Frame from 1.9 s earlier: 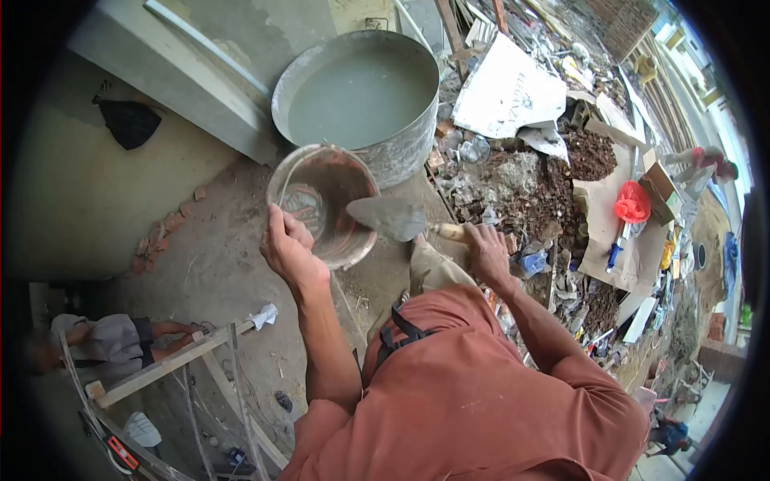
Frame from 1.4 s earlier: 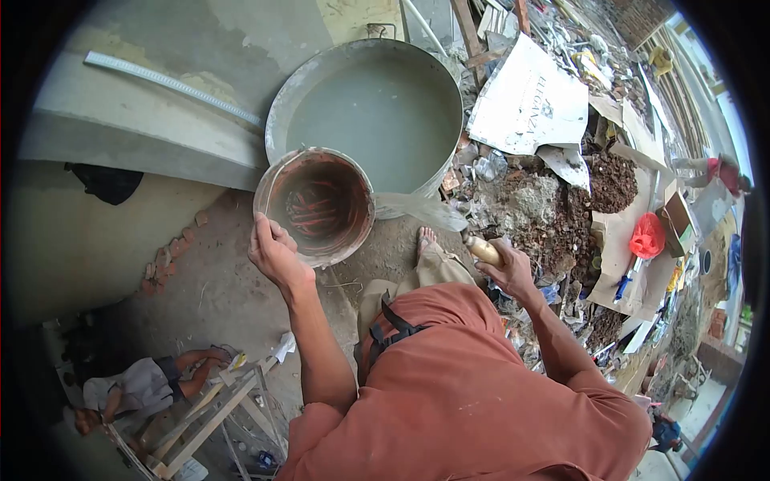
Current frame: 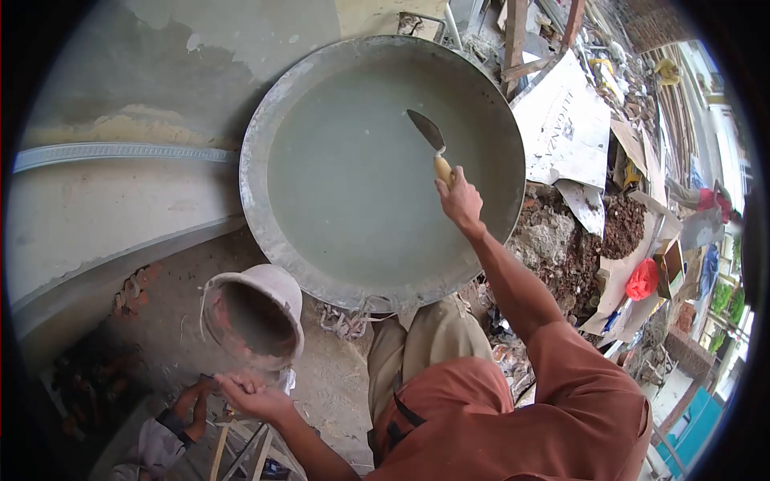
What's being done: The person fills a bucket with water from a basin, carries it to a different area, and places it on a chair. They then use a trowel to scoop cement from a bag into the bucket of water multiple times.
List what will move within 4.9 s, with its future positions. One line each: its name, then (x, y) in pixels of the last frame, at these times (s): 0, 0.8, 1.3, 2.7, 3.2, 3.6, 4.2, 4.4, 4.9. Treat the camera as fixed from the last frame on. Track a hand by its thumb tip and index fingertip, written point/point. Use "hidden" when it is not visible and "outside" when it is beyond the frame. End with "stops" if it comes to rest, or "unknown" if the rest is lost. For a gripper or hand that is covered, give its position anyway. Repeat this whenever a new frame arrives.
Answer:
small cement-stained bucket: (253, 316) (255, 294) (248, 293) (332, 209) (324, 207) (328, 206) (300, 228) (287, 237) (286, 246)
wooden-handled trowel: (432, 143) hidden hidden hidden hidden (453, 203) hidden hidden hidden
left hand: (217, 373)/(240, 383) (204, 370)/(228, 370) (201, 368)/(223, 366) (250, 261)/(272, 283) (266, 248)/(286, 271) (268, 251)/(286, 271) (234, 281)/(253, 287) (223, 294)/(239, 296) (227, 328)/(239, 320)
right hand: (440, 178)/(455, 173) (403, 190)/(405, 182) (404, 226)/(405, 219) (455, 222)/(460, 221) (439, 244)/(444, 243) (452, 211)/(459, 206) (389, 169)/(391, 158) (384, 190)/(384, 180) (401, 235)/(402, 227)

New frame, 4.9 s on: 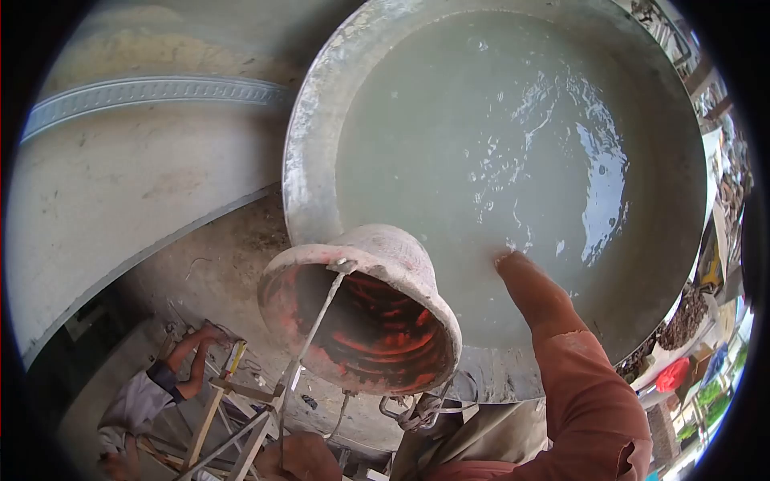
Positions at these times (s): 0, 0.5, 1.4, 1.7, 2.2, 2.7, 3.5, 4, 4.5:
small cement-stained bucket: (361, 311) (373, 336) outside outside (643, 393) (622, 318) (562, 340) (571, 435) (579, 462)
wooden-handled trowel: hidden hidden (603, 277) (671, 280) (698, 301) (678, 246) (653, 272) (679, 356) (698, 395)
left hand: (258, 465)/(278, 461) (282, 479)/(306, 472) outside outside (622, 409)/(604, 425) (537, 285)/(544, 299) (568, 380)/(566, 388) (568, 467)/(557, 465) outside
right hand: (491, 255)/(494, 244) (488, 284)/(491, 274) (584, 323)/(586, 318) (618, 347)/(622, 340) (642, 370)/(638, 346) (630, 322)/(631, 307) (610, 334)/(612, 317) (611, 426)/(617, 404) (620, 457)/(628, 434)

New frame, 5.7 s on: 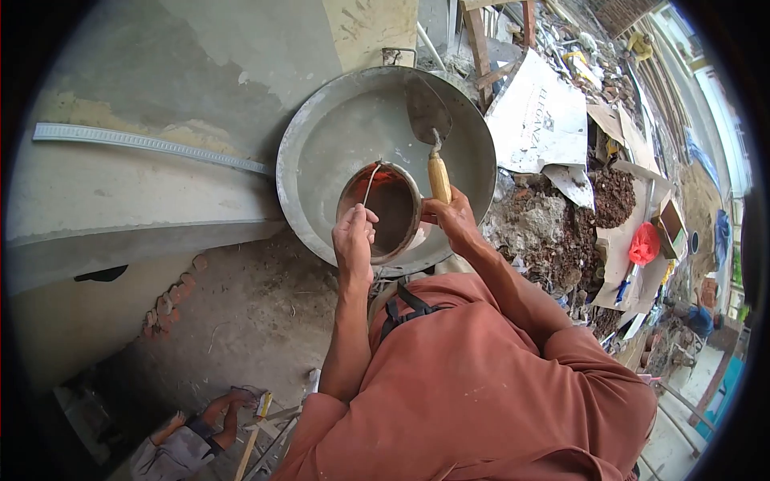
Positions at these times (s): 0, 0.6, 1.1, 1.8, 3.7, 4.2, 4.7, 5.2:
small cement-stained bucket: (381, 213) (399, 210) (404, 208) (402, 191) (533, 299) (577, 371) (589, 403) (597, 423)
wooden-handled trowel: (433, 137) (444, 130) (456, 130) (435, 215) (464, 421) (456, 431) (445, 431) (492, 469)
left hand: (360, 203)/(374, 218) (379, 209)/(393, 221) (376, 200)/(390, 209) (356, 168)/(371, 179) (557, 258)/(556, 269) (611, 354)/(602, 356) (613, 392)/(606, 394) (621, 413)/(615, 416)
right hand: (425, 200)/(430, 192) (435, 196)/(437, 186) (450, 194)/(452, 180) (478, 255)/(482, 245) (454, 419)/(447, 421) (455, 428)/(442, 429) (448, 425)/(433, 431) (490, 464)/(479, 469)

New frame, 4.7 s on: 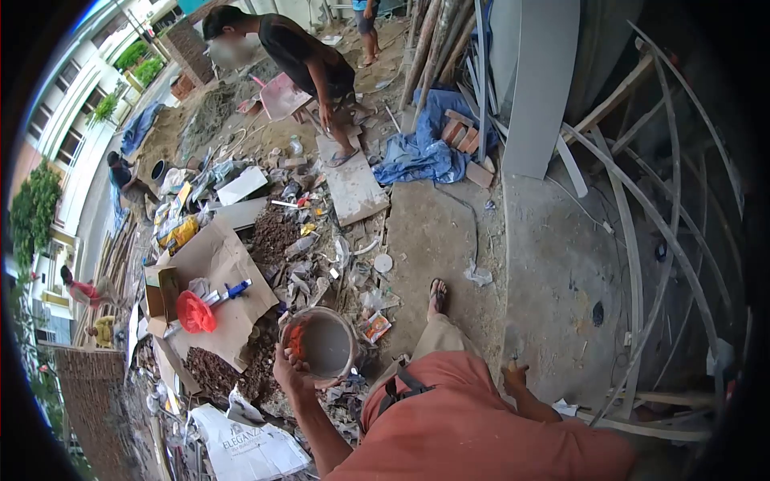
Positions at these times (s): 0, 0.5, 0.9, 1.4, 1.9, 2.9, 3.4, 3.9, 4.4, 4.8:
small cement-stained bucket: (319, 346) (316, 270) (327, 208) (313, 151) (295, 109) (267, 80) (285, 52) (318, 27) (332, 19) (340, 21)
wooden-handled trowel: (513, 352) (508, 218) (496, 202) (479, 177) (438, 110) (387, 90) (386, 93) (400, 83) (396, 57) (368, 13)
left hand: (275, 344)/(287, 351) (266, 266)/(279, 269) (282, 201)/(294, 205) (273, 150)/(285, 153) (252, 106)/(263, 109) (250, 80)/(255, 82) (262, 44)/(267, 47) (295, 18)/(300, 21) (322, 15)/(325, 17) (334, 16)/(338, 19)
right hand: (503, 366)/(522, 364) (507, 239)/(522, 234) (501, 223)/(507, 223) (477, 187)/(484, 186) (446, 124)/(452, 123) (391, 101)/(395, 100) (385, 101)/(391, 102) (395, 87)/(402, 90) (389, 61)/(395, 63) (368, 19)/(372, 18)

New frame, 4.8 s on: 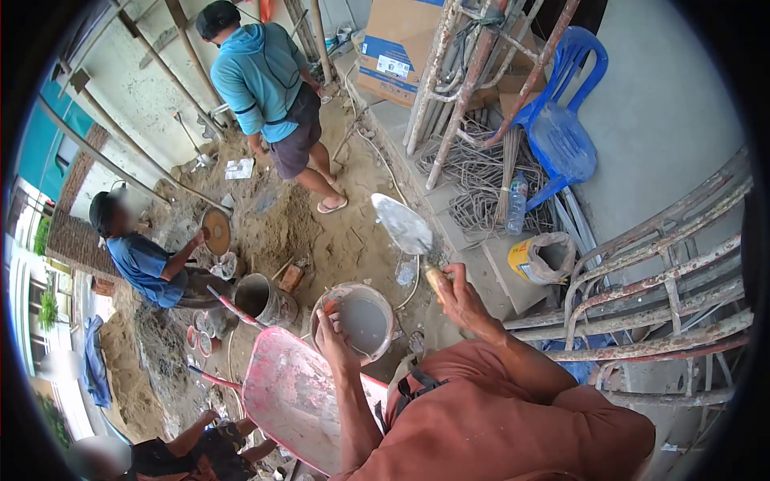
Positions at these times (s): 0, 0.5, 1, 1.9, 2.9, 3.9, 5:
small cement-stained bucket: (354, 325) (387, 279) (431, 213) (455, 180) (422, 195) (393, 192) (416, 196)
wooden-handled trowel: (415, 242) (440, 227) (526, 259) (562, 249) (453, 169) (359, 168) (365, 173)
left hand: (316, 310)/(336, 314) (350, 252)/(365, 268) (406, 192)/(408, 205) (439, 165)/(440, 173) (419, 172)/(418, 183) (377, 165)/(385, 172) (379, 172)/(395, 179)
right hand: (441, 286)/(446, 271) (445, 269)/(462, 259) (519, 287)/(530, 289) (533, 265)/(546, 267) (468, 207)/(476, 192) (534, 272)/(555, 260) (529, 257)/(537, 259)

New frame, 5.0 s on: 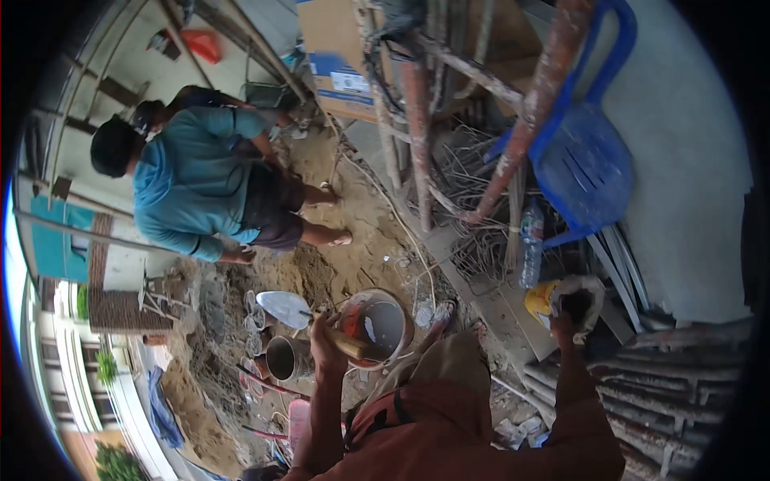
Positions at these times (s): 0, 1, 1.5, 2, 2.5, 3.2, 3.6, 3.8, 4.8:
small cement-stained bucket: (373, 328) (413, 315) (421, 311) (462, 310) (506, 308) (478, 291) (494, 264) (504, 261) (504, 259)
wooden-handled trowel: (307, 321) (328, 305) (362, 288) (423, 275) (478, 274) (589, 318) (584, 312) (582, 306) (569, 315)
open yellow cement bag: (565, 303) (524, 335) (549, 323) (575, 303) stops
left hand: (322, 315)/(346, 310) (344, 301)/(356, 302) (378, 290)/(389, 293) (432, 294)/(439, 300) (489, 303)/(495, 307) (466, 275)/(469, 279) (469, 254)/(473, 248) (480, 248)/(485, 244) (484, 238)/(488, 232)
right hand: (547, 313)/(558, 310) (538, 329)/(537, 325) (575, 325)/(573, 320) (596, 297)/(589, 300) (487, 328)/(493, 322) (579, 344)/(590, 344) (573, 332)/(582, 331) (573, 325)/(580, 324) (569, 321)/(565, 320)

